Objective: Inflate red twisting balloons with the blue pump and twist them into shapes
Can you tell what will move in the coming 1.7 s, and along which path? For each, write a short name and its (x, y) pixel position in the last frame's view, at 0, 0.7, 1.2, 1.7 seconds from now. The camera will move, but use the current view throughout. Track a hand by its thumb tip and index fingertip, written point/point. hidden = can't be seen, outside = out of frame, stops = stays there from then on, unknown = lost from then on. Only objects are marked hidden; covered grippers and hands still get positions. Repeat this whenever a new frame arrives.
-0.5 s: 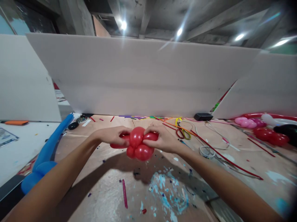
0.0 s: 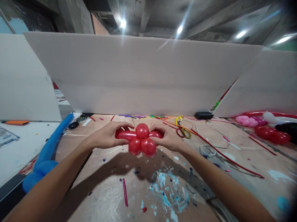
left hand: (131, 142)/(135, 130) (140, 156)/(143, 140) (137, 148)/(139, 144) (139, 147)/(142, 141)

